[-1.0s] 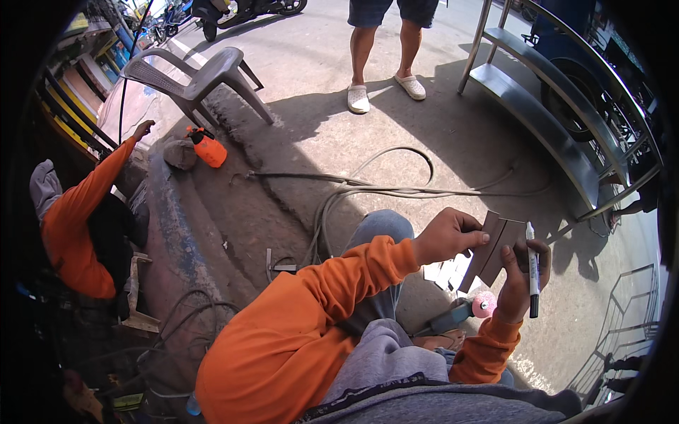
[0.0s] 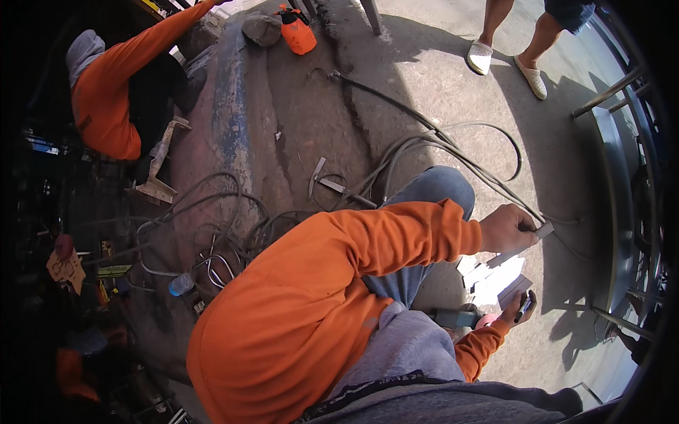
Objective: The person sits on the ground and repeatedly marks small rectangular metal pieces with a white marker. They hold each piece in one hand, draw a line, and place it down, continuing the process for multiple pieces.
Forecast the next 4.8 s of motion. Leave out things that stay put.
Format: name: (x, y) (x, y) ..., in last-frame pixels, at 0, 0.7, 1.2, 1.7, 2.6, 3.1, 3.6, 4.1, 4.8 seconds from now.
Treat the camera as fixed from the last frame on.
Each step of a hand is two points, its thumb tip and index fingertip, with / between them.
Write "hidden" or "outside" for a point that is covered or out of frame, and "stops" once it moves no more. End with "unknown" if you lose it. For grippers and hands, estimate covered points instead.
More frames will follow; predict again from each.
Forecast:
white marker pen: (523, 307) (489, 300) (538, 323) (549, 327) (549, 383) (546, 364) (510, 369) (513, 315) (534, 315)
long narrow metal strip: (520, 245) (508, 218) (515, 232) (526, 283) (543, 291) (542, 306) (518, 307) hidden hidden
wide rectangular metal plate: (513, 290) (479, 298) hidden hidden hidden hidden hidden hidden hidden
small metal piece: hidden hidden (533, 298) (537, 322) hidden hidden hidden hidden hidden
left hand: (532, 238)/(529, 240) (523, 206)/(527, 195) (524, 222)/(532, 208) (521, 306)/(527, 289) (566, 296)/(560, 300) (559, 316)/(548, 324) (521, 330)/(507, 326) (508, 246)/(504, 247) (533, 355)/(546, 350)
right hand: (525, 291)/(530, 290) (485, 298)/(492, 295) (543, 302)/(545, 299) (545, 329)/(547, 325) (560, 381)/(560, 365) (555, 346)/(552, 340) (513, 339)/(522, 336) (510, 313)/(517, 306) (531, 303)/(531, 300)

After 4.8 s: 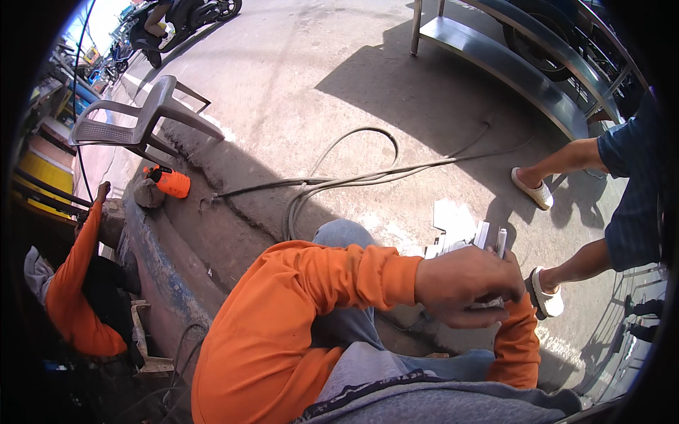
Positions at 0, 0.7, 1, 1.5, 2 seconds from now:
left hand: (494, 310)/(503, 295) (407, 311)/(400, 299) (284, 270)/(284, 275) (289, 364)/(322, 372) (442, 229)/(451, 216)
right hand: (487, 245)/(487, 242) (468, 277)/(474, 275) (496, 97)/(503, 107) (317, 43)/(332, 36) (183, 72)/(202, 61)

